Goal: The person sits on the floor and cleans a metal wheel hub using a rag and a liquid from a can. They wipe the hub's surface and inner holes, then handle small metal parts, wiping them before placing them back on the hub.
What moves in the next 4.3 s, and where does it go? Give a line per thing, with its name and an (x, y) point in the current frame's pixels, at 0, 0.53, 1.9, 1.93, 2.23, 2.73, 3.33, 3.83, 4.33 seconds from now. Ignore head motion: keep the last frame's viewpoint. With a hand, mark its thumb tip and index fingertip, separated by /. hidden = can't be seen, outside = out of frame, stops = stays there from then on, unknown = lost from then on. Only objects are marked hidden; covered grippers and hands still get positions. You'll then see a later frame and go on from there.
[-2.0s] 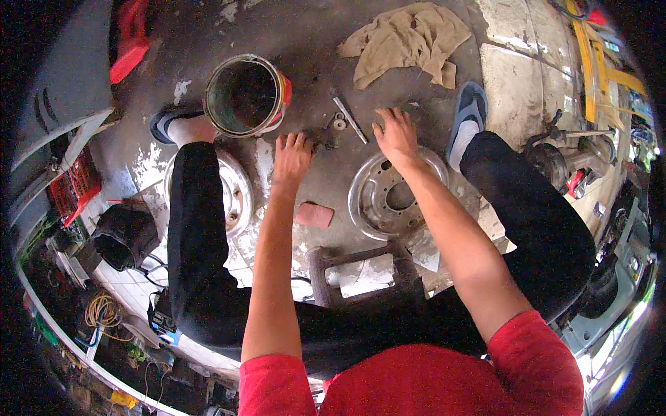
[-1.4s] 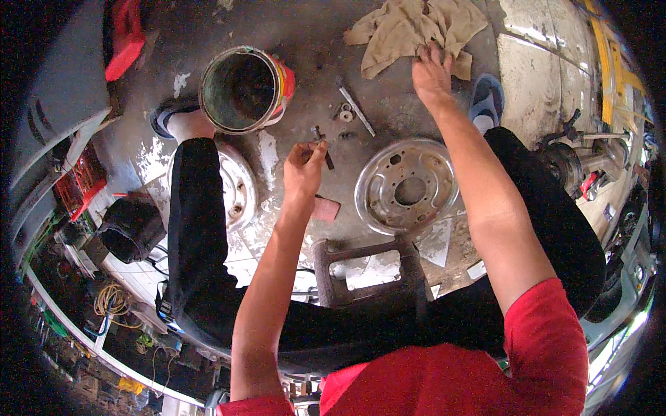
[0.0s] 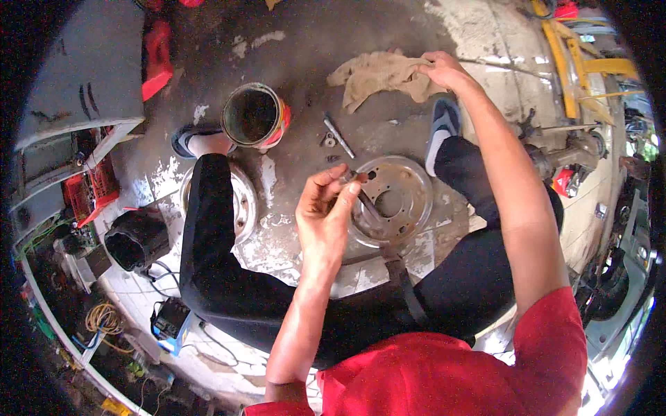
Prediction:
beige rag: (383, 76) (365, 190) (367, 196) (367, 196) (355, 174) (361, 185) (403, 193) (459, 113) (403, 103)
long metal bolt: (363, 198) (337, 164) (338, 180) (338, 180) (341, 183) (346, 189) (353, 198) (306, 168) (273, 187)
left hand: (354, 185)/(342, 167) (345, 168)/(337, 158) (342, 190)/(330, 176) (342, 189)/(330, 176) (340, 176)/(332, 173) (357, 188)/(346, 187) (354, 211)/(338, 195) (292, 183)/(294, 168) (278, 193)/(262, 171)
right hand: (413, 68)/(421, 61) (375, 169)/(363, 154) (370, 184)/(359, 171) (371, 183)/(359, 170) (371, 178)/(357, 161) (373, 190)/(361, 177) (405, 176)/(393, 167) (474, 97)/(477, 79) (351, 166)/(353, 154)

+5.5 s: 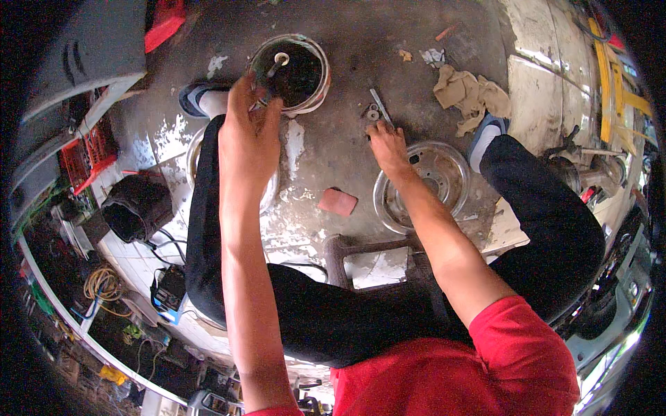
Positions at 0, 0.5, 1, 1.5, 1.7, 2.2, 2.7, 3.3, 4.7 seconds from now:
beige rag: (471, 97) (471, 97) (471, 97) (471, 97) (471, 97) (471, 97) (471, 97) (468, 92) (328, 172)
short dark metal plug: (369, 134) (365, 133) (375, 178) (351, 190) (347, 180) (349, 168) (302, 129) (334, 142) (384, 165)
left hand: (276, 102)/(253, 78) (349, 174)/(337, 142) (370, 207)/(368, 158) (357, 211)/(341, 176) (350, 202)/(337, 168) (342, 183)/(331, 158) (298, 148)/(293, 128) (338, 153)/(327, 134) (389, 180)/(377, 159)
right hand: (372, 140)/(373, 130) (367, 139)/(365, 135) (384, 177)/(375, 146) (369, 196)/(361, 154) (367, 181)/(360, 146) (367, 175)/(365, 145) (377, 158)/(381, 154) (456, 116)/(454, 106) (429, 160)/(427, 150)

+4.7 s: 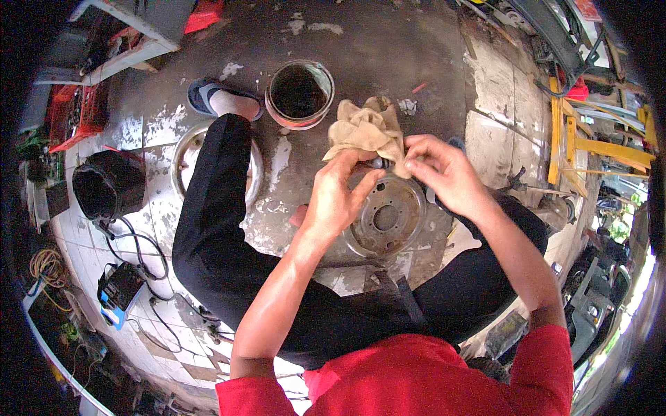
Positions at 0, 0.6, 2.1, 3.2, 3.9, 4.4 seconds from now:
beige rag: (366, 131) (371, 167) (355, 159) (361, 152) (344, 146) (357, 158)
left hand: (378, 174)/(370, 159) (374, 173)/(365, 156) (370, 185)/(366, 155) (328, 161)/(328, 133) (363, 179)/(355, 152) (362, 179)/(358, 154)
right hand: (407, 163)/(405, 157) (386, 154)/(379, 141) (384, 165)/(383, 158) (392, 155)/(384, 146) (384, 164)/(375, 150) (377, 171)/(376, 150)

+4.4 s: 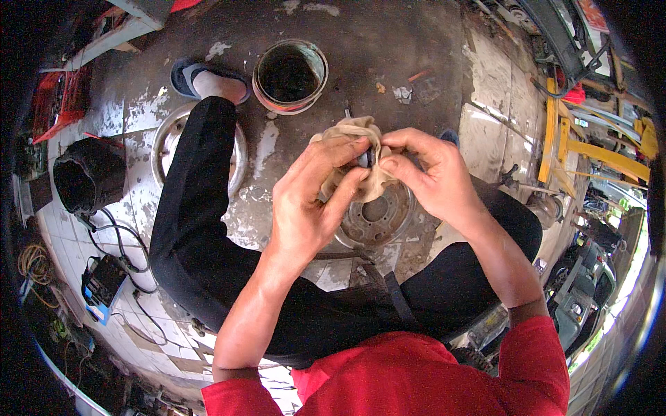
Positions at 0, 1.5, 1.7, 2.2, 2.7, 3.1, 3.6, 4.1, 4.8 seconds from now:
beige rag: (359, 151) (397, 143) (370, 128) stops
short dark metal plug: (365, 158) (348, 140) (367, 153) (374, 159) (376, 156) (375, 158) (374, 164) hidden hidden
left hand: (361, 174)/(358, 145) (340, 161)/(331, 128) (356, 169)/(350, 139) (365, 179)/(359, 148) (363, 178)/(360, 152) (362, 177)/(359, 151) (360, 178)/(359, 151) (340, 138)/(326, 113) (333, 148)/(326, 142)
right hand: (378, 165)/(377, 141) (428, 133)/(424, 106) (389, 171)/(386, 133) (383, 167)/(385, 146) (379, 163)/(379, 148) (384, 162)/(384, 149) (381, 168)/(384, 160) (405, 173)/(407, 144) (436, 166)/(438, 136)

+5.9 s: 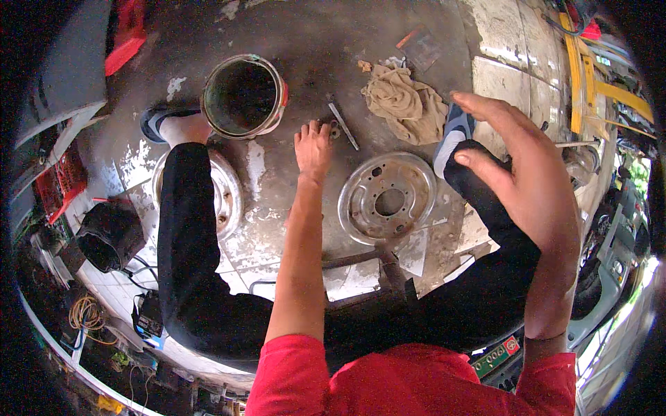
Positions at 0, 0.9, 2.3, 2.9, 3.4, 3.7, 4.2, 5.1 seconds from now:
flat metal washer: (335, 132) (241, 113) hidden hidden hidden hidden hidden hidden
small metal ring: (335, 124) (335, 124) (335, 124) (338, 128) (276, 100) hidden hidden hidden
left hand: (328, 136)/(327, 124) (251, 133)/(247, 127) (333, 137)/(322, 124) (337, 135)/(328, 123) (292, 110)/(261, 103) (326, 96)/(317, 78) (314, 94)/(310, 86) (319, 134)/(314, 125)
right hand: (473, 153)/(467, 98) (454, 186)/(452, 125) (465, 172)/(462, 118) (465, 186)/(462, 128) (470, 186)/(466, 123) (470, 184)/(467, 123) (481, 197)/(470, 133) (482, 207)/(476, 140)

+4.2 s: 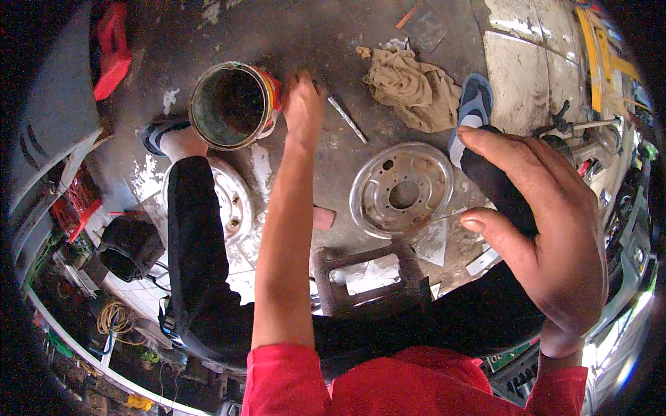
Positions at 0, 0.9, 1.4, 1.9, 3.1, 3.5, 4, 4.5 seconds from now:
open red paint can: (235, 105) (235, 105) (235, 105) (235, 105) (265, 49) (284, 17) stops
silver wheel hub: (208, 202) (208, 202) (208, 202) (208, 202) (208, 202) (208, 202) (207, 222) (211, 224)
left hand: (318, 87)/(312, 78) (327, 127)/(322, 117) (336, 129)/(331, 124) (344, 131)/(339, 127) (280, 71)/(245, 68) (290, 84)/(264, 85) (256, 197)/(220, 200) (261, 209)/(221, 206)
right hand: (493, 217)/(482, 139) (494, 229)/(490, 149) (487, 229)/(484, 152) (480, 233)/(475, 154) (457, 197)/(457, 131) (456, 216)/(441, 142) (450, 214)/(436, 150) (457, 207)/(440, 144)

